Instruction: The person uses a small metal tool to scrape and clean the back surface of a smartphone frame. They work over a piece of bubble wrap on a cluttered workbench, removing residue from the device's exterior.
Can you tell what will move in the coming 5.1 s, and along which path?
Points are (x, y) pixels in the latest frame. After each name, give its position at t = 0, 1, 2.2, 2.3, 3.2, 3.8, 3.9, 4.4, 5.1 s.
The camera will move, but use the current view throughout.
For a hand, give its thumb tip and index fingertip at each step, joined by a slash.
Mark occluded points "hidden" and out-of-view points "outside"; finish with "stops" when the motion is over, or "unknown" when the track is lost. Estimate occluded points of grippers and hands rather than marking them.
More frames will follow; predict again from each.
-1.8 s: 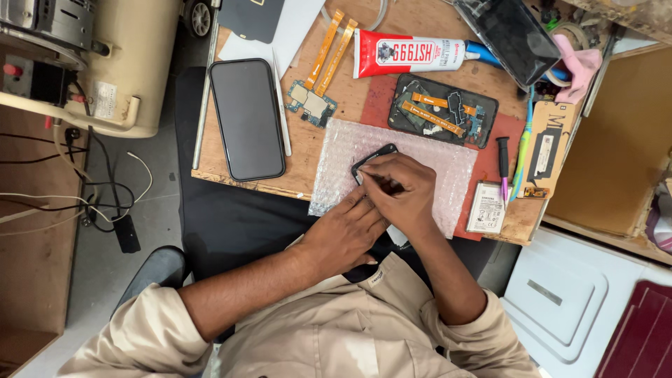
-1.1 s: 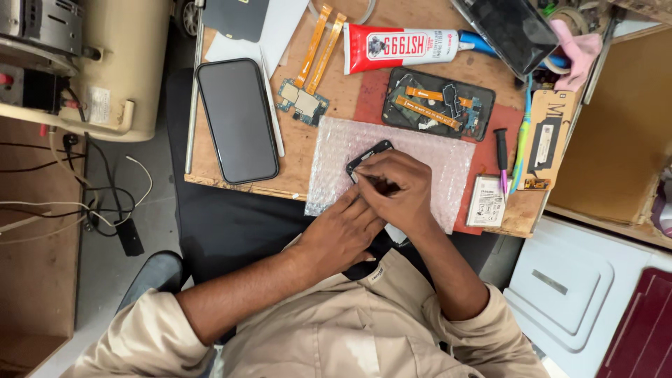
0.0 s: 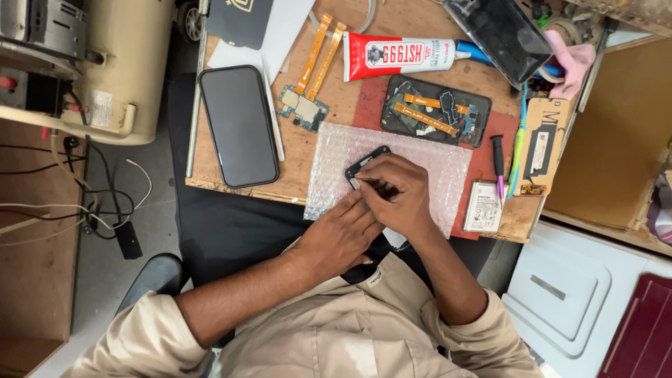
small metal scraping tool: (355, 180) (355, 173) (379, 163) (373, 160) (357, 167) (360, 166) (356, 171) stops
left hand: (364, 263)/(381, 213) (364, 264)/(382, 212) (308, 176)/(298, 161) (319, 194)/(318, 172) (358, 278)/(376, 214) stops
right hand: (361, 179)/(362, 176) (367, 173)/(362, 169) (385, 162)/(387, 156) (379, 160)/(380, 155) (361, 171)/(363, 166) (363, 170)/(367, 166) (361, 175)/(364, 171) stops

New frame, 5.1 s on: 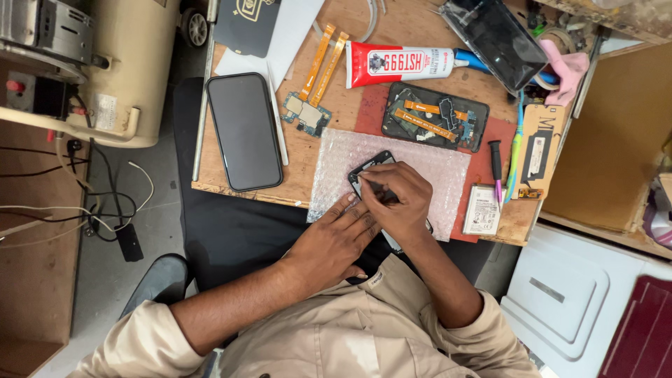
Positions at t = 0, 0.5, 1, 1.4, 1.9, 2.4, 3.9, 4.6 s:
small metal scraping tool: (359, 176) (362, 170) (358, 175) (361, 173) (363, 172) (374, 169) hidden hidden
right hand: (362, 178)/(366, 175) (366, 175)/(370, 171) (361, 178)/(367, 176) (364, 177)/(369, 172) (365, 174)/(371, 171) (380, 170)/(388, 150) (377, 172)/(368, 167) (376, 165)/(370, 162)

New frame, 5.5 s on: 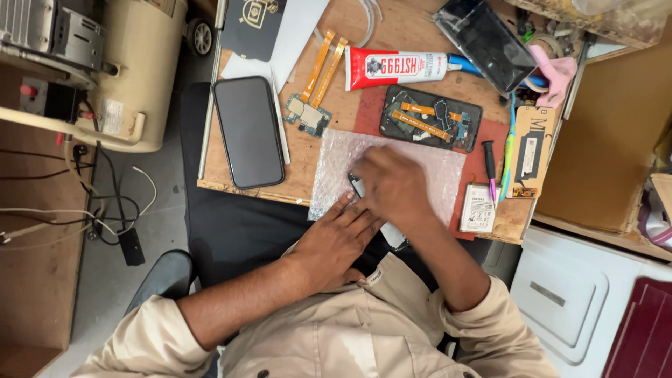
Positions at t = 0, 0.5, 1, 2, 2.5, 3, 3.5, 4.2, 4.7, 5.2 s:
small metal scraping tool: hidden hidden hidden hidden hidden hidden hidden hidden (385, 159) (369, 164)
left hand: (362, 287)/(380, 215) (364, 283)/(384, 209) (363, 290)/(384, 213) (364, 290)/(385, 213) (362, 288)/(388, 211) (365, 289)/(383, 213) (363, 291)/(385, 214) (365, 276)/(389, 213) (373, 272)/(390, 204) (370, 274)/(383, 206)
right hand: (366, 177)/(358, 171) (381, 158)/(378, 155) (371, 167)/(367, 161) (375, 170)/(366, 161) (380, 160)/(378, 158) (377, 171)/(368, 161) (379, 163)/(374, 158) (446, 140)/(444, 112) (390, 160)/(388, 155) (376, 166)/(375, 160)

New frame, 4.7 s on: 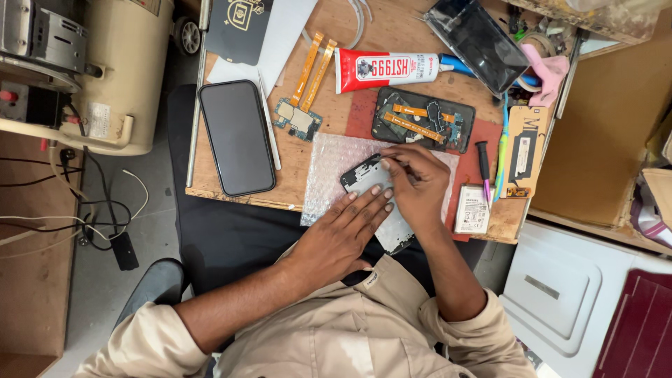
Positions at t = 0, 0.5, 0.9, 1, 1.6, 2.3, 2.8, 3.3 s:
small metal scraping tool: (382, 158) (366, 163) (370, 162) (370, 162) (369, 164) (370, 163) (361, 167) (368, 159)
right hand: (388, 159)/(385, 153) (373, 165)/(372, 159) (375, 164)/(376, 158) (375, 163)/(375, 158) (374, 166)/(375, 160) (375, 166)/(375, 159) (365, 167)/(369, 162) (370, 161)/(373, 155)

